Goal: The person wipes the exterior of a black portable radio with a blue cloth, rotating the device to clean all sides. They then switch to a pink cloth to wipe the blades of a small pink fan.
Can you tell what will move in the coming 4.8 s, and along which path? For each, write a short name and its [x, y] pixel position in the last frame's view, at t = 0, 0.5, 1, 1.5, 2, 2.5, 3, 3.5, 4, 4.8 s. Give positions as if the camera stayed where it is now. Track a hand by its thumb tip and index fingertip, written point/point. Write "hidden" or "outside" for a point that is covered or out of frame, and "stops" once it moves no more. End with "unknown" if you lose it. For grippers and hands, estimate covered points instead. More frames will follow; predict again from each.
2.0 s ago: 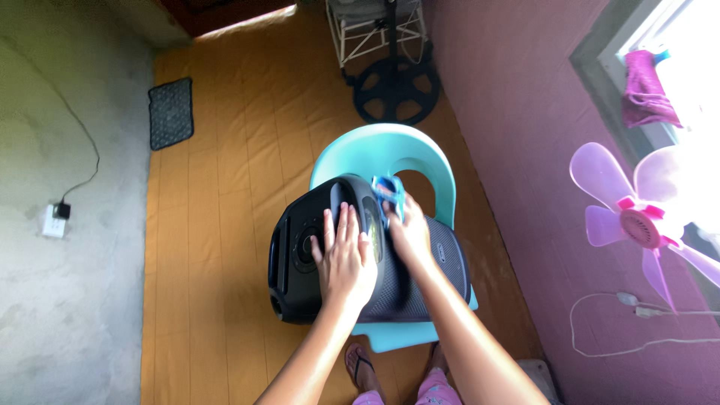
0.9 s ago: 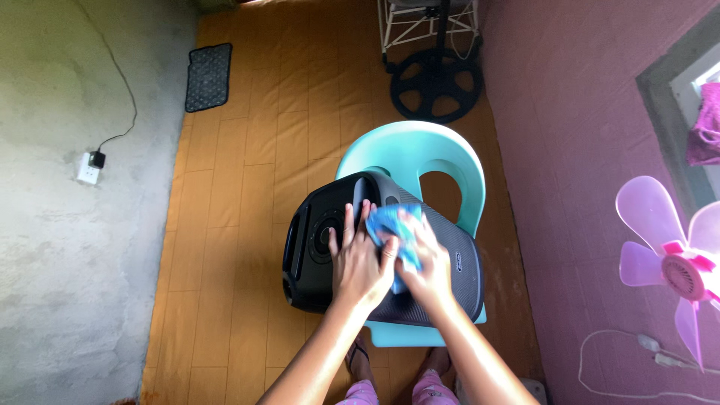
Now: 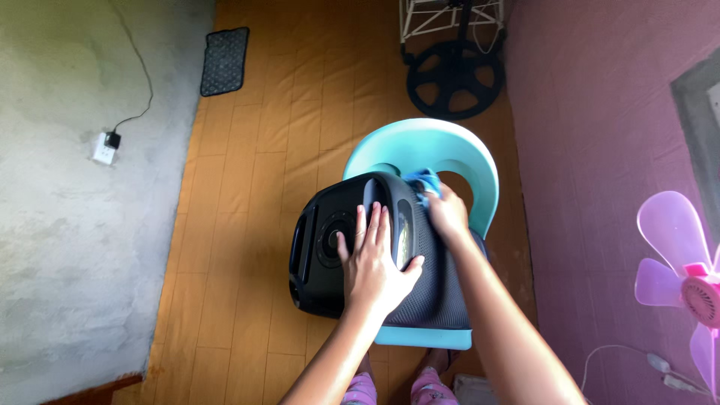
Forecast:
black portable radio speaker: [382, 251] [379, 256] [380, 257] [378, 256] [382, 262] [372, 266] [375, 266] [380, 270] [386, 255] [374, 248]
blue cloth: [424, 186] [466, 249] [477, 226] [470, 272] [472, 284] [416, 283] [493, 309] [439, 317] [507, 270] [424, 191]
left hand: [420, 261]/[380, 208] [417, 260]/[379, 210] [413, 256]/[374, 208] [407, 258]/[369, 210] [406, 258]/[370, 209] [407, 257]/[370, 210] [415, 258]/[379, 210] [405, 257]/[367, 212] [405, 251]/[368, 207] [400, 242]/[369, 205]
right hand: [427, 190]/[430, 184] [461, 261]/[464, 249] [474, 229]/[477, 225] [464, 289]/[464, 261] [461, 301]/[469, 273] [424, 294]/[430, 267] [487, 307]/[488, 309] [440, 314]/[461, 313] [500, 267]/[502, 276] [421, 200]/[429, 192]

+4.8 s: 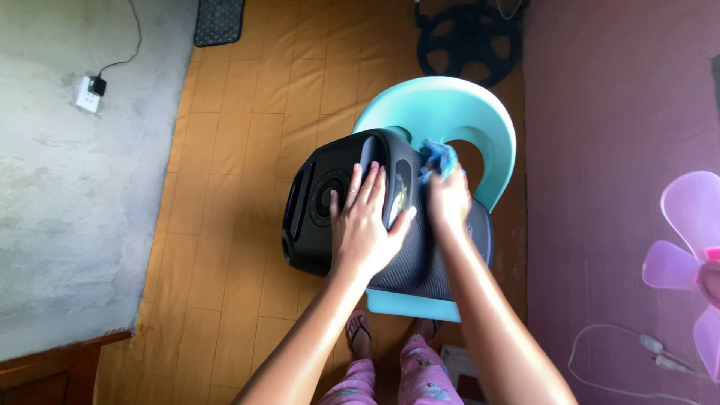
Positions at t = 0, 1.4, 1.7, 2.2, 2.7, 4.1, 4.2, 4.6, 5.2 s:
black portable radio speaker: [382, 215] [381, 221] [387, 226] [386, 231] [387, 229] [430, 234] [435, 232] [449, 233] [444, 244]
blue cloth: [438, 160] [492, 213] [468, 233] [466, 205] [459, 205] [537, 185] [547, 186] [569, 236] [546, 280]
left hand: [410, 211]/[379, 169] [391, 198]/[389, 168] [412, 205]/[418, 176] [424, 213]/[427, 181] [424, 210]/[426, 180] [361, 188]/[349, 190] [366, 187]/[362, 192] [388, 167]/[381, 160] [398, 166]/[402, 151]
right hand: [433, 169]/[442, 162] [485, 212]/[491, 201] [464, 242]/[468, 231] [453, 210]/[459, 192] [451, 202]/[461, 188] [512, 190]/[529, 191] [521, 192]/[535, 198] [537, 234]/[554, 237] [503, 275]/[554, 274]

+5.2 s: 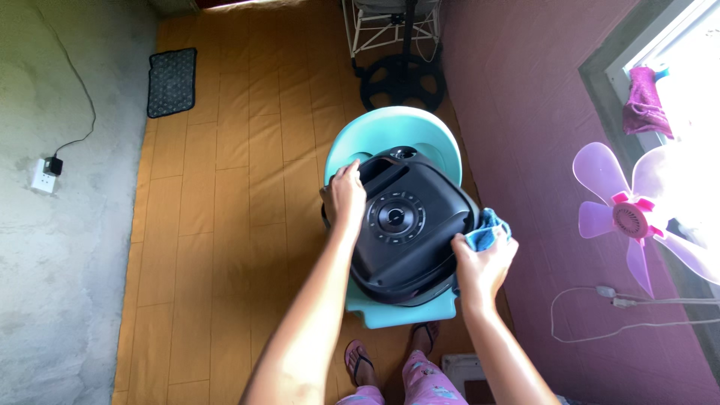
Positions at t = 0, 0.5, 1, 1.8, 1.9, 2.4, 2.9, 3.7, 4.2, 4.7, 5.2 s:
black portable radio speaker: [407, 226] [391, 229] [379, 228] [375, 240] [373, 237] [375, 227] [382, 223] [376, 215] [377, 212] [385, 212] [378, 215]
blue cloth: [487, 232] [471, 229] [454, 229] [389, 241] [397, 230] [450, 221] [420, 194] [369, 152] [419, 186] [445, 202] [418, 219]
left hand: [358, 173]/[358, 161] [334, 195]/[315, 197] [311, 206]/[305, 201] [361, 193]/[317, 186] [363, 193]/[320, 177] [384, 184]/[344, 160] [385, 184]/[351, 160] [377, 184]/[344, 161] stops
right hand: [456, 235]/[493, 228] [440, 239]/[480, 222] [426, 242]/[459, 218] [377, 254]/[374, 232] [385, 234]/[382, 214] [451, 213]/[451, 230] [417, 200]/[422, 182] [364, 154]/[364, 156] [413, 191]/[426, 190] [443, 204]/[445, 200] [417, 228]/[419, 216]

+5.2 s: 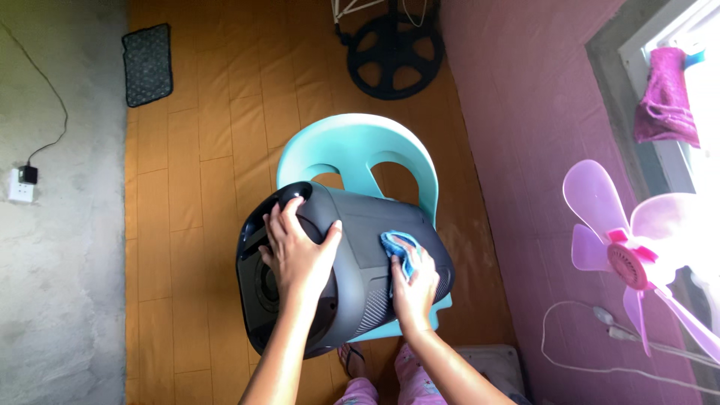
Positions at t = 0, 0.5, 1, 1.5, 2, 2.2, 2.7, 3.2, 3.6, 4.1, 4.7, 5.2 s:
black portable radio speaker: [341, 267] [338, 264] [338, 261] [343, 260] [340, 264] [345, 265] [345, 269] [344, 265] [337, 263] [337, 263] [374, 256] [382, 258]
blue cloth: [399, 250] [431, 227] [366, 184] [429, 206] [436, 254] [390, 261] [432, 279] [355, 282] [321, 177] [380, 213] [449, 215] [474, 248]
left hand: [339, 226]/[297, 199] [339, 224]/[298, 198] [333, 223]/[291, 197] [333, 224]/[294, 199] [335, 221]/[296, 194] [337, 218]/[295, 192] [337, 222]/[296, 196] [299, 213]/[287, 191] [300, 211]/[293, 188] [317, 207]/[303, 187] [310, 237]/[288, 238] [324, 210]/[310, 205]
right hand: [397, 261]/[401, 245] [425, 233]/[433, 226] [365, 185]/[367, 185] [424, 208]/[431, 205] [427, 261]/[433, 245] [377, 276]/[381, 251] [422, 285]/[428, 263] [352, 309]/[338, 282] [313, 186]/[326, 171] [358, 225]/[379, 210] [427, 218]/[448, 223] [453, 251]/[465, 249]

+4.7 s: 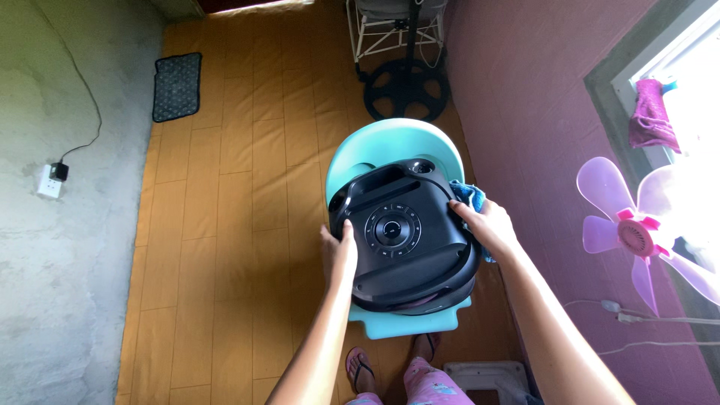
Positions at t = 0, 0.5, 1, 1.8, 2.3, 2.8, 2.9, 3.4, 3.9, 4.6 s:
blue cloth: [469, 200] [489, 231] [486, 258] [419, 220] [459, 260] [364, 220] [374, 196] [395, 252] [522, 279] [418, 304]
left hand: [347, 220]/[321, 225] [360, 197]/[344, 196] [375, 188]/[366, 174] [375, 209]/[370, 185] [371, 202]/[368, 185] [327, 192]/[314, 176] [328, 197]/[313, 176] [348, 188]/[343, 173] [363, 195]/[352, 172] [356, 189]/[342, 171]
right hand: [453, 200]/[466, 211] [473, 231]/[479, 236] [466, 260]/[489, 242] [422, 252]/[409, 220] [447, 271]/[450, 253] [356, 252]/[348, 224] [370, 220]/[365, 198] [369, 282]/[358, 261] [467, 300]/[458, 294] [434, 332]/[413, 311]

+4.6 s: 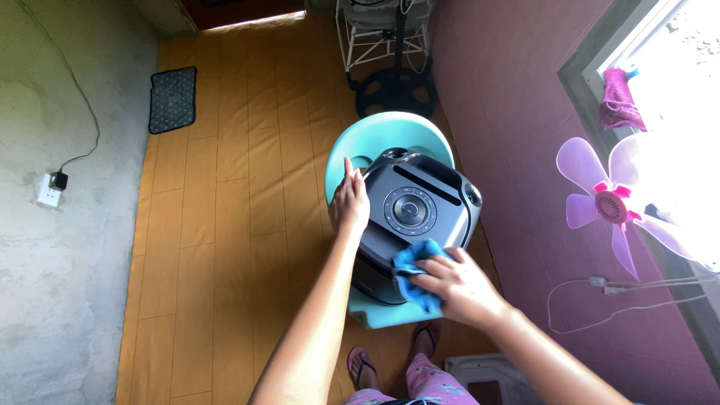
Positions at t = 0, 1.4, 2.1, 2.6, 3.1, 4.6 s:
blue cloth: [419, 271] [416, 165] [405, 181] [455, 196] [467, 197] [412, 136]
left hand: [357, 172]/[343, 157] [365, 181]/[354, 169] stops
right hand: [433, 297]/[414, 277] [421, 189]/[420, 164] [417, 189]/[425, 195] [466, 202]/[480, 195] [471, 205]/[474, 196] [396, 154]/[407, 144]

